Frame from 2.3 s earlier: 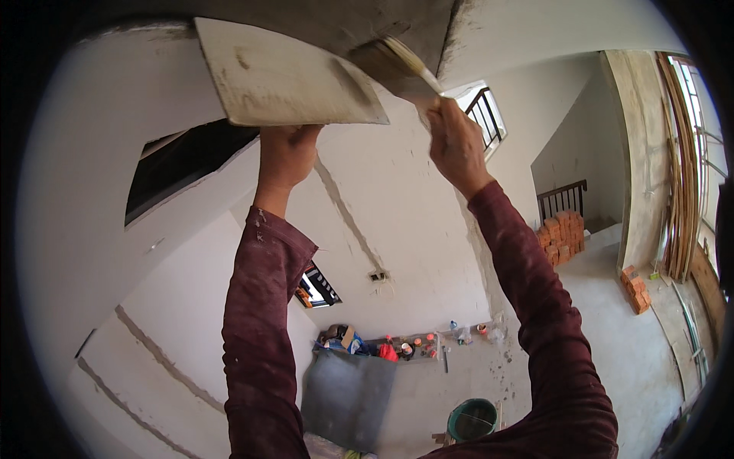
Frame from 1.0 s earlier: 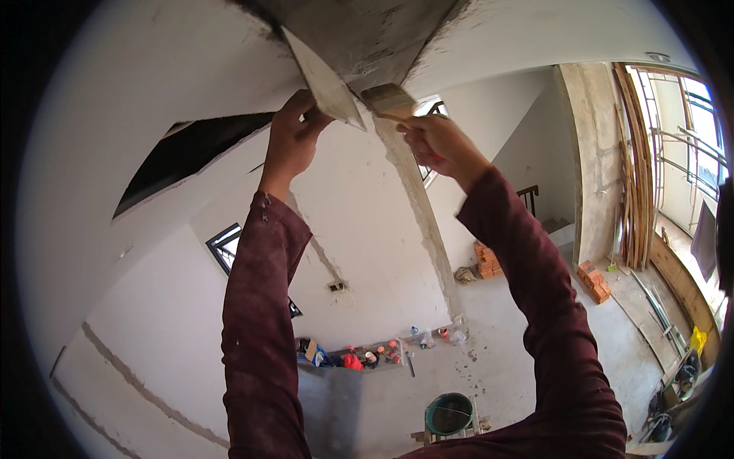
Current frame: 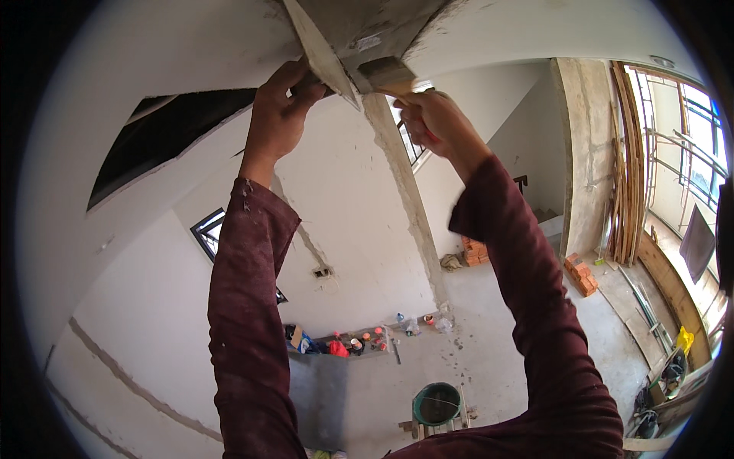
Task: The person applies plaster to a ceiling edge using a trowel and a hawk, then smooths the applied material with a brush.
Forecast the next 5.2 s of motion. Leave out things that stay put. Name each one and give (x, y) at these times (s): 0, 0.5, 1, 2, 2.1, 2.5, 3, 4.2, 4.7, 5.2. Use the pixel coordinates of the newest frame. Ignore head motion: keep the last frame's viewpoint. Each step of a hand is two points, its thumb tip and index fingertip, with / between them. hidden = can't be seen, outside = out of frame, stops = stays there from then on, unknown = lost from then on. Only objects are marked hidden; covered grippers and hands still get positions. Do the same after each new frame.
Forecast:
rectangular plastering hawk: (321, 53) (306, 58) (275, 56) (299, 53) (298, 52) (276, 64) (254, 74) (230, 82) stops
wide paintbrush with red-tipped handle: (393, 80) (431, 73) (373, 83) (415, 62) (391, 47) (385, 86) (375, 80) (373, 82) (384, 82) (382, 81)
left hand: (326, 86)/(318, 62) (319, 89)/(311, 80) (314, 96)/(308, 85) (320, 87)/(314, 75) (318, 90)/(313, 78) (307, 95)/(304, 89) (287, 100)/(281, 86) (265, 104)/(253, 76) (267, 101)/(256, 76) (267, 101)/(250, 68)
right hand: (405, 90)/(398, 103) (447, 114)/(424, 122) (393, 107)/(396, 111) (434, 104)/(417, 117) (405, 86)/(400, 93) (406, 113)/(404, 114) (391, 108)/(392, 109) (387, 113)/(388, 115) (392, 108)/(394, 113) (392, 104)/(391, 108)

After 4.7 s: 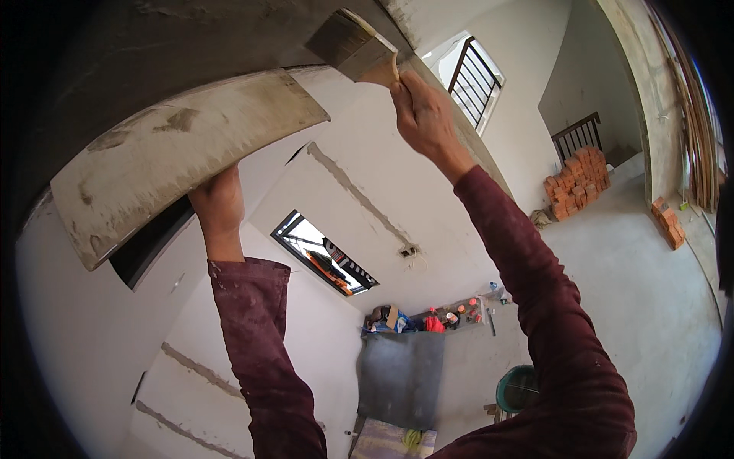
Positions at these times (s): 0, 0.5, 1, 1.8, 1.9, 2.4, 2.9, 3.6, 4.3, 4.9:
rectangular plastering hawk: (183, 149) (182, 147) (183, 143) (228, 93) (227, 95) (232, 96) (277, 89) (425, 412) outside outside
wide paintbrush with red-tipped handle: (365, 57) (364, 57) (413, 78) (207, 71) (163, 98) (540, 249) (603, 276) (527, 397) (534, 388) (523, 395)
left hand: (227, 149)/(209, 126) (228, 148)/(199, 123) (237, 141)/(217, 121) (258, 119)/(258, 105) (258, 119)/(259, 104) (262, 122)/(259, 103) (297, 106)/(293, 95) (429, 421)/(428, 411) outside outside
right hand: (388, 87)/(395, 90) (387, 81)/(391, 85) (428, 102)/(432, 107) (233, 68)/(229, 105) (206, 93)/(217, 145) (575, 295)/(548, 299) (614, 311)/(598, 315) (538, 414)/(541, 414) (540, 391)/(546, 387) (522, 455)/(530, 446)

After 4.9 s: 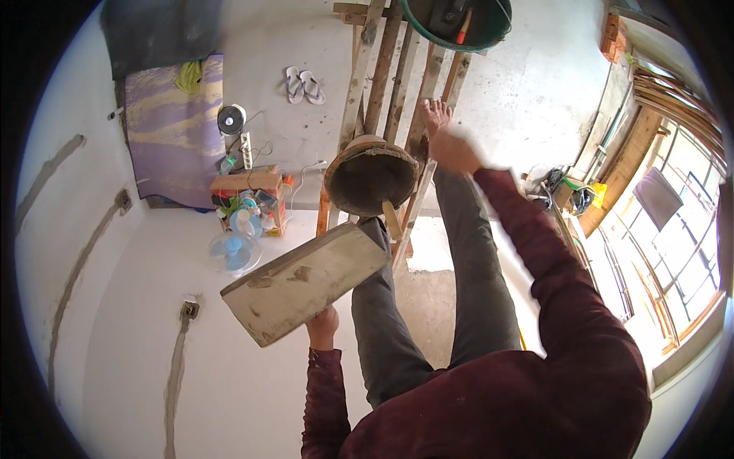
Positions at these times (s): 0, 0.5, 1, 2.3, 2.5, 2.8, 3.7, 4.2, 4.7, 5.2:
rectangular plastering hawk: (304, 282) (296, 287) (303, 280) (244, 271) (219, 257) (235, 298) (279, 302) (287, 304) (298, 296) (287, 293)
pointed steel trowel with wooden handle: (389, 213) (395, 199) (405, 195) (557, 58) (537, 72) (461, 80) (417, 178) (418, 206) (425, 236) (431, 127)
left hand: (331, 295)/(322, 280) (319, 300)/(307, 287) (322, 301)/(323, 286) (265, 291)/(263, 277) (250, 289)/(250, 275) (267, 313)/(258, 295) (306, 318)/(298, 303) (309, 311)/(306, 301) (325, 310)/(311, 297) (310, 306)/(305, 292)
right hand: (437, 139)/(448, 123) (405, 226)/(406, 205) (433, 223)/(429, 203) (569, 144)/(580, 128) (530, 134)/(543, 117) (489, 147)/(496, 131) (435, 196)/(441, 183) (423, 235)/(433, 236) (445, 282)/(449, 266) (479, 173)/(483, 152)

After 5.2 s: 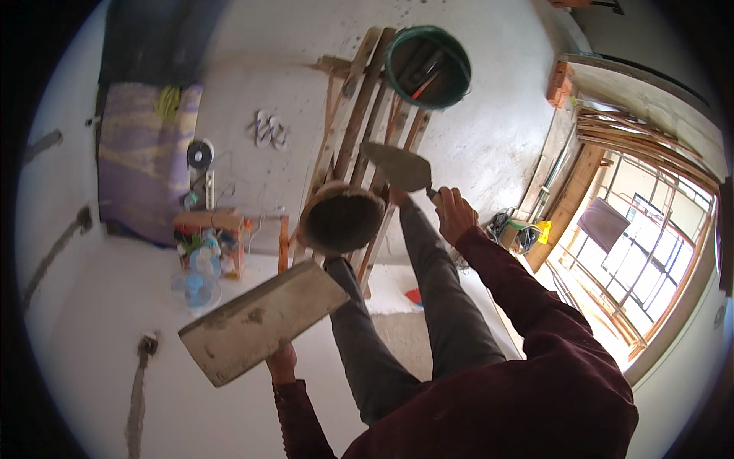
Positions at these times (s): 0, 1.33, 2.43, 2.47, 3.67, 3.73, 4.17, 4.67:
pointed steel trowel with wooden handle: (405, 171) (633, 207) (693, 156) (693, 156) hidden hidden hidden hidden
right hand: (440, 210)/(444, 192) (603, 244)/(610, 244) (670, 178)/(670, 183) (671, 177)/(670, 182) unknown

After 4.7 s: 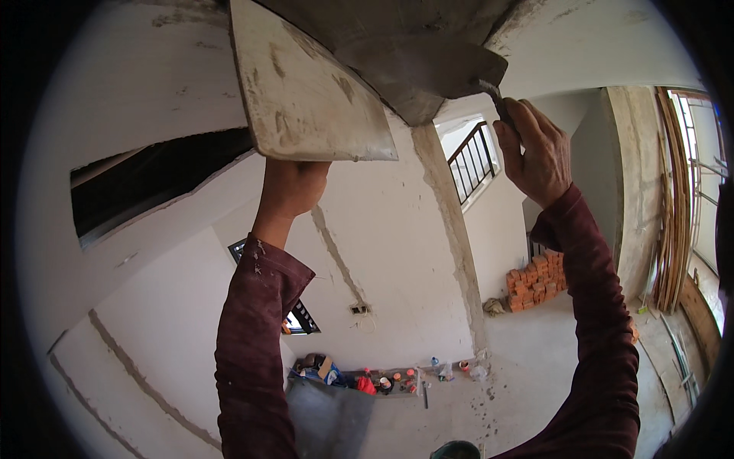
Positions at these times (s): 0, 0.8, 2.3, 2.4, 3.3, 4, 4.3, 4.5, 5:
rectangular plastering hawk: (307, 94) (307, 97) (356, 85) (353, 88) (296, 102) (275, 105) (263, 114) stops
pointed steel trowel with wooden handle: (442, 67) (462, 105) (476, 43) (483, 40) (435, 108) (442, 109) (417, 84) (405, 83) (406, 82)
left hand: (324, 152)/(337, 128) (329, 153)/(333, 130) (355, 135)/(352, 95) (354, 136)/(353, 105) (326, 152)/(326, 129) (313, 159)/(323, 141) (310, 162)/(315, 144) stops
right hand: (500, 124)/(507, 115) (507, 142)/(513, 131) (554, 98)/(555, 59) (563, 104)/(566, 65) (478, 149)/(481, 136) (490, 138)/(493, 131) (464, 139)/(469, 126) (441, 130)/(448, 117) (456, 141)/(466, 122)

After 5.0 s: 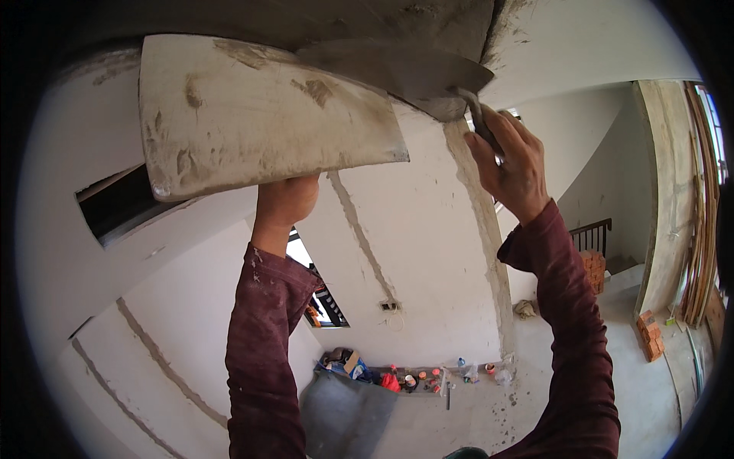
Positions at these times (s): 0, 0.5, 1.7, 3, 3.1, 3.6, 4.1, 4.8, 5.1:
rectangular plastering hawk: (264, 117) (278, 117) (293, 108) (298, 97) (312, 93) (350, 83) (331, 86) (339, 89) (338, 91)
pointed steel trowel with wooden handle: (413, 73) (441, 81) (462, 93) (479, 87) (476, 72) (486, 5) (446, 34) (475, 58) outside
left hand: (314, 160)/(324, 142) (317, 159)/(325, 139) (329, 153)/(337, 132) (337, 144)/(334, 125) (342, 142)/(341, 122) (356, 133)/(346, 88) (353, 138)/(349, 117) (356, 134)/(356, 116) (354, 134)/(352, 105)
right hand: (472, 137)/(482, 115) (486, 145)/(496, 127) (498, 150)/(507, 133) (542, 126)/(545, 99) (542, 108)/(543, 81) (588, 80)/(590, 41) (562, 83)/(556, 52) (554, 108)/(559, 81) (590, 67)/(589, 24)

